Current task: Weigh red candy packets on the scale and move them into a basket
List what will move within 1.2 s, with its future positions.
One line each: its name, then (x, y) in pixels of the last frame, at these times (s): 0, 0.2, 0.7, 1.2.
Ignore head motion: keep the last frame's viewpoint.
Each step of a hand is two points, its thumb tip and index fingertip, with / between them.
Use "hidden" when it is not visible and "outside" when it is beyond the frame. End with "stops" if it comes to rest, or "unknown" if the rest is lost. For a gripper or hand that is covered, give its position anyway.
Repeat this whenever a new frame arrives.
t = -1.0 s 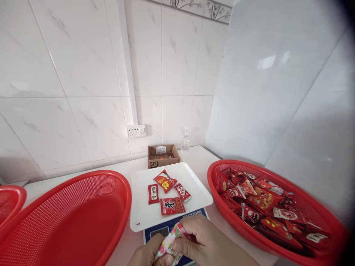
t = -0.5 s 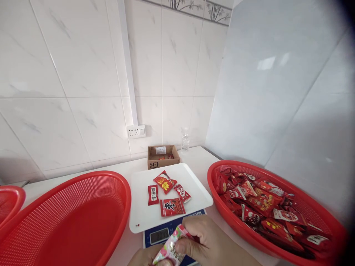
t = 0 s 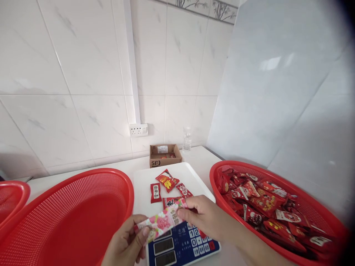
long pink candy packet: (163, 221) (146, 208) (146, 206) (157, 203)
left hand: (148, 222)/(145, 219) (137, 211)/(136, 204) (133, 196)/(136, 197) (151, 192)/(149, 184)
right hand: (176, 210)/(191, 222) (175, 196)/(178, 202) (175, 192)/(173, 190) (178, 201)/(173, 193)

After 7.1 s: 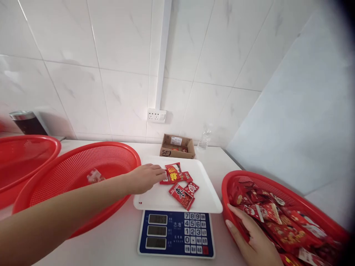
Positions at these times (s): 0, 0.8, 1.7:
small red packet with white label: (164, 178) (115, 184) (97, 204)
red packet with yellow figure: (174, 173) (174, 173) (130, 166)
left hand: (153, 179)/(166, 179) (127, 174)/(136, 170) (125, 167)/(141, 157)

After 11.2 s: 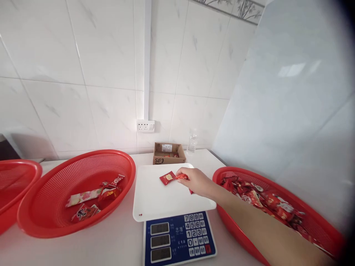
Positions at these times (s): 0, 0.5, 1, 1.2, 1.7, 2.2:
small orange-red candy packet: (181, 177) (179, 196) (179, 196) (179, 196) (179, 196) (177, 190)
red and white candy packet: (191, 190) (197, 188) (185, 185) (183, 185) (184, 177) (178, 177)
right hand: (179, 180)/(177, 180) (181, 174)/(182, 172) (186, 181)/(184, 176) (181, 195)/(178, 182) (185, 174)/(183, 174) (179, 196)/(172, 183)

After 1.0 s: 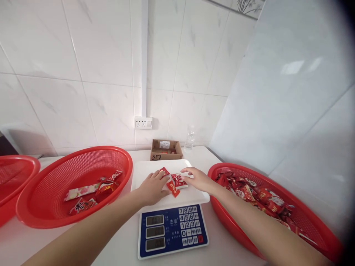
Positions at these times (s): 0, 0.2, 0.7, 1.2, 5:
red and white candy packet: (180, 180) (178, 180) (180, 172) (174, 172) (172, 172)
left hand: (170, 192)/(171, 178) (174, 192)/(174, 181) (167, 190)/(167, 179) (166, 188)/(167, 178) (163, 220)/(165, 196)
right hand: (181, 176)/(180, 171) (176, 188)/(174, 177) (181, 169)/(179, 170) (174, 190)/(168, 178) (220, 190)/(216, 184)

